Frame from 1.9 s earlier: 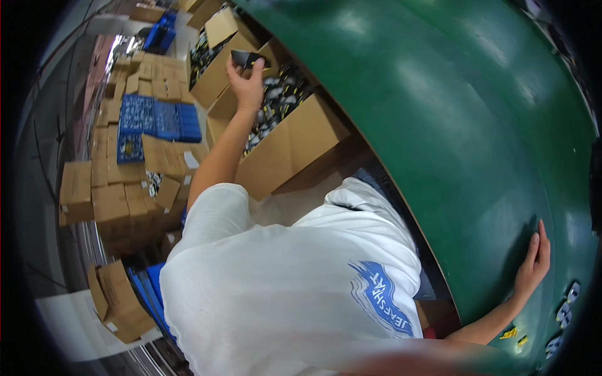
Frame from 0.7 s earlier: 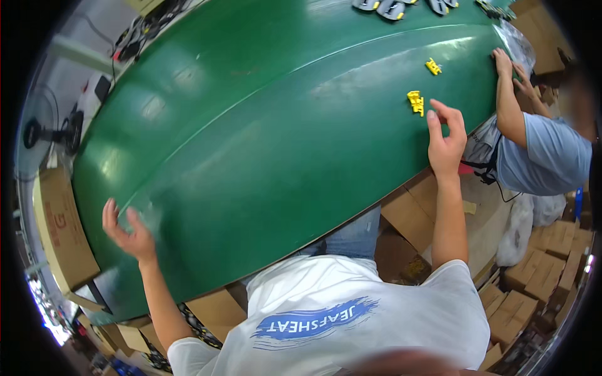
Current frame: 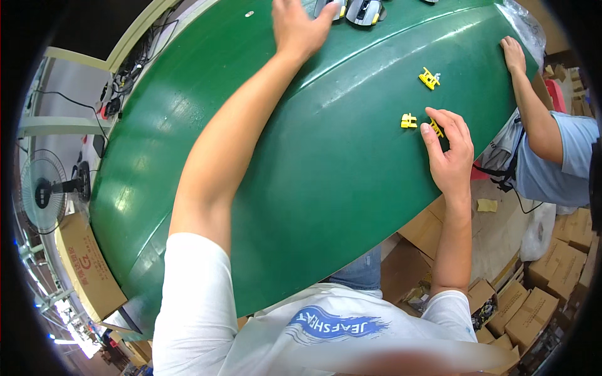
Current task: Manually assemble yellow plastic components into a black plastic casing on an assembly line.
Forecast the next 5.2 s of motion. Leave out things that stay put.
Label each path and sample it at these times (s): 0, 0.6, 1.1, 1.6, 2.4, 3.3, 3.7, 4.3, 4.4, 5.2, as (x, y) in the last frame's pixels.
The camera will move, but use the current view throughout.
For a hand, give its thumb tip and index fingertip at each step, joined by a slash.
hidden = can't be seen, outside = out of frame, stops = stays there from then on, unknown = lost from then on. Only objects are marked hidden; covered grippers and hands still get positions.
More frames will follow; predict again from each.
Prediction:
black and grey mouse casing: (328, 8) (224, 85) (183, 242) (159, 223) (186, 233) (182, 237) (184, 237) (185, 240) (184, 240) (182, 233)
small yellow plastic clip: (435, 128) (367, 127) (300, 132) (208, 194) (210, 217) (210, 220) (210, 220) (210, 224) (210, 223) (201, 213)
left hand: (329, 8)/outside (222, 84)/(233, 82) (191, 253)/(190, 189) (168, 232)/(166, 178) (220, 251)/(189, 197) (219, 251)/(180, 203) (222, 251)/(181, 206) (225, 253)/(181, 211) (224, 254)/(181, 210) (204, 234)/(175, 190)
right hand: (427, 127)/(431, 112) (408, 140)/(407, 120) (290, 142)/(290, 117) (213, 199)/(203, 188) (224, 224)/(212, 222) (222, 228)/(209, 220) (221, 227)/(208, 220) (220, 231)/(208, 223) (221, 232)/(209, 222) (325, 100)/(321, 86)

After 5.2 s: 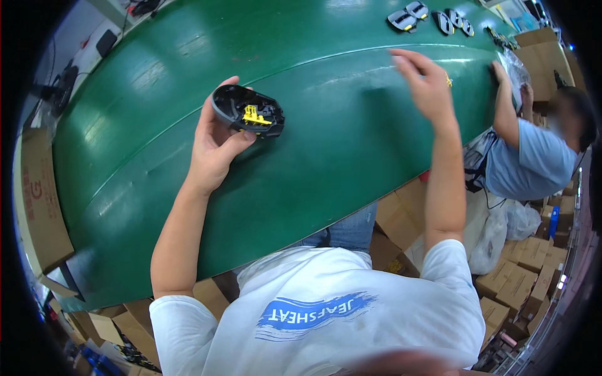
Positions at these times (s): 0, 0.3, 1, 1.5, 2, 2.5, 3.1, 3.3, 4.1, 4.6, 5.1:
black and grey mouse casing: (248, 111) (221, 113) (141, 351) hidden hidden hidden hidden hidden hidden hidden hidden
small yellow plastic clip: (251, 113) (224, 114) hidden hidden hidden hidden hidden hidden hidden hidden hidden
small yellow plastic clip: (449, 82) (449, 82) (450, 61) (456, 68) stops
cardboard box of yellow parts: hidden hidden hidden hidden (393, 258) (393, 258) (387, 282) (380, 271) (365, 257) stops
left hand: (254, 133)/(234, 78) (225, 140)/(203, 87) (136, 342)/(136, 347) (189, 327)/(193, 324) (93, 294)/(86, 302) (324, 147)/(346, 121) (424, 156)/(458, 149) (425, 151)/(456, 139) (424, 123)/(447, 98) (428, 131)/(447, 104) (426, 129)/(452, 111)
right hand: (399, 60)/(394, 51) (454, 76)/(458, 71) (457, 57)/(451, 55) (458, 90)/(459, 80) (439, 114)/(442, 108) (467, 160)/(471, 156) (351, 266)/(354, 264) (339, 261)/(342, 255) (323, 211)/(319, 212) (333, 224)/(327, 224) (345, 230)/(339, 229)

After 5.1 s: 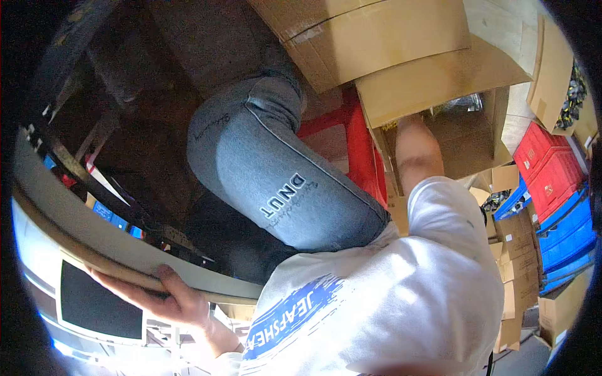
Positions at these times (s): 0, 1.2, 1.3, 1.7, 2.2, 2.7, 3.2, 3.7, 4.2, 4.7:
black and grey mouse casing: (98, 257) (98, 257) (98, 257) (98, 257) (98, 257) (103, 238) (216, 296) (213, 297) (214, 297) (225, 307)
handful of yellow plastic clips: hidden (156, 365) (138, 336) (142, 319) (158, 309) stops
small yellow plastic clip: hidden hidden hidden hidden hidden hidden (124, 304) (202, 311) (225, 300) (225, 313)
left hand: (157, 269)/(93, 268) (139, 317)/(100, 286) (138, 319)/(107, 284) (129, 300)/(116, 287) (127, 287)/(119, 281) (109, 252)/(103, 241) (228, 314)/(201, 294) (225, 317)/(198, 296) (228, 317)/(200, 297) (241, 323)/(207, 309)
right hand: (386, 88)/(382, 89) (129, 361)/(101, 334) (112, 319)/(101, 307) (137, 297)/(128, 290) (136, 300)/(131, 290) (126, 284)/(130, 282) (132, 301)/(118, 305) (209, 311)/(201, 307) (225, 300)/(216, 296) (230, 313)/(223, 313)

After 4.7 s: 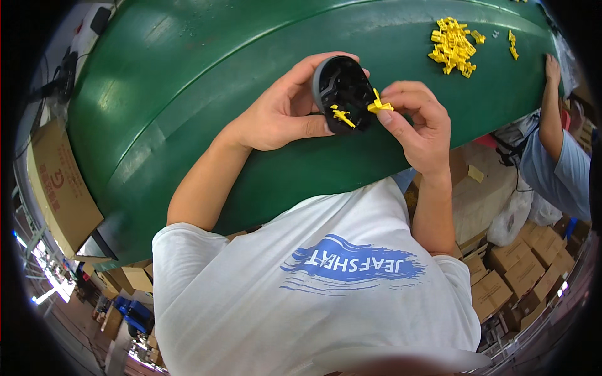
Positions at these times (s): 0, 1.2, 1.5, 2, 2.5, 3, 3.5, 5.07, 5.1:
black and grey mouse casing: (343, 94) (342, 105) (335, 104) (330, 97) (125, 184) (219, 266) hidden hidden hidden
black and grey mouse casing: outside outside outside outside outside outside outside (329, 127) (327, 126)
small yellow plastic clip: (379, 104) (345, 101) (342, 101) (337, 96) hidden hidden hidden hidden hidden
left hand: (337, 133)/(351, 58) (339, 140)/(347, 62) (335, 142)/(339, 58) (334, 135)/(334, 53) (122, 207)/(110, 185) (209, 264)/(213, 262) (129, 232)/(120, 236) (327, 160)/(325, 82) (327, 160)/(325, 82)
right hand: (378, 114)/(380, 101) (355, 118)/(355, 107) (354, 121)/(354, 106) (355, 116)/(350, 97) (455, 62)/(457, 44) (449, 41)/(449, 33) (445, 72)/(446, 64) (394, 124)/(395, 112) (393, 126)/(394, 115)

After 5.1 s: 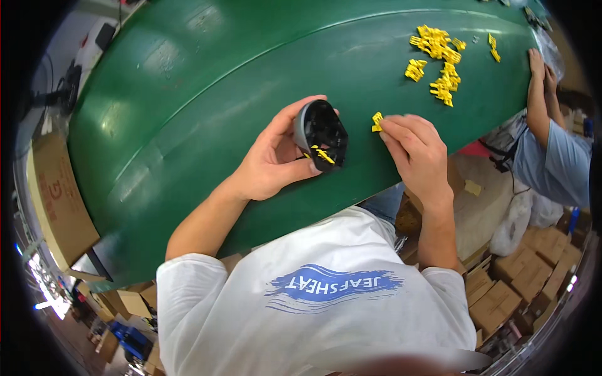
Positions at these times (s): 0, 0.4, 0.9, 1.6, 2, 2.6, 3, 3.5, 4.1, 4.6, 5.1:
black and grey mouse casing: (321, 134) (318, 143) (322, 154) (319, 156) (321, 148) (124, 277) (219, 316) hidden hidden hidden hidden
black and grey mouse casing: hidden hidden hidden hidden hidden hidden hidden hidden outside outside (302, 118)
small yellow plastic clip: (377, 122) (332, 146) (325, 142) (326, 150) (326, 145) hidden hidden hidden hidden hidden hidden
small yellow plastic clip: hidden hidden hidden hidden hidden hidden hidden (428, 93) (403, 99) (407, 102) (380, 122)
left hand: (322, 172)/(319, 97) (322, 181)/(320, 99) (326, 183)/(324, 108) (325, 188)/(320, 110) (323, 184)/(316, 103) (124, 274)/(120, 283) (208, 321)/(211, 317) (147, 288)/(142, 293) (444, 3)/outside outside (309, 153)/(288, 72)
right hand: (386, 138)/(387, 126) (344, 161)/(347, 149) (340, 160)/(337, 149) (342, 169)/(336, 148) (345, 165)/(336, 146) (464, 95)/(470, 84) (470, 79)/(471, 63) (439, 98)/(439, 86) (404, 115)/(408, 105) (411, 107)/(417, 102) (389, 128)/(391, 116)

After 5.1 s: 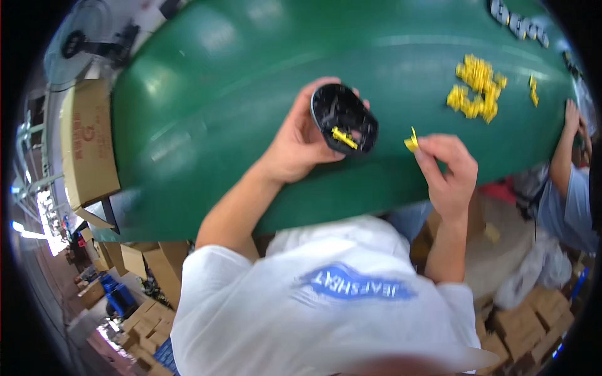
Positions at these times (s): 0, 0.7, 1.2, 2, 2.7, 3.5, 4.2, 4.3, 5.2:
black and grey mouse casing: (344, 119) (365, 168) (365, 173) (368, 176) (295, 137) (196, 288) hidden hidden hidden
black and grey mouse casing: (499, 11) (499, 11) (499, 11) (499, 11) (499, 11) (499, 11) (499, 11) (499, 11) outside
small yellow plastic clip: (412, 141) (373, 165) (372, 168) (377, 177) (302, 140) hidden hidden hidden hidden
small yellow plastic clip: hidden hidden hidden hidden hidden (496, 114) (478, 133) (478, 132) (472, 133)
left hand: (344, 154)/(338, 79) (358, 205)/(368, 131) (363, 213)/(365, 136) (369, 214)/(373, 135) (271, 160)/(295, 106) (185, 288)/(187, 285) (175, 93)/(153, 79) (254, 29)/(235, 6) (434, 0)/outside
right hand: (419, 149)/(422, 137) (377, 185)/(378, 178) (385, 183)/(385, 172) (386, 202)/(381, 180) (459, 144)/(460, 129) (498, 120)/(502, 114) (482, 132)/(485, 125) (481, 132)/(483, 123) (478, 135)/(479, 130)

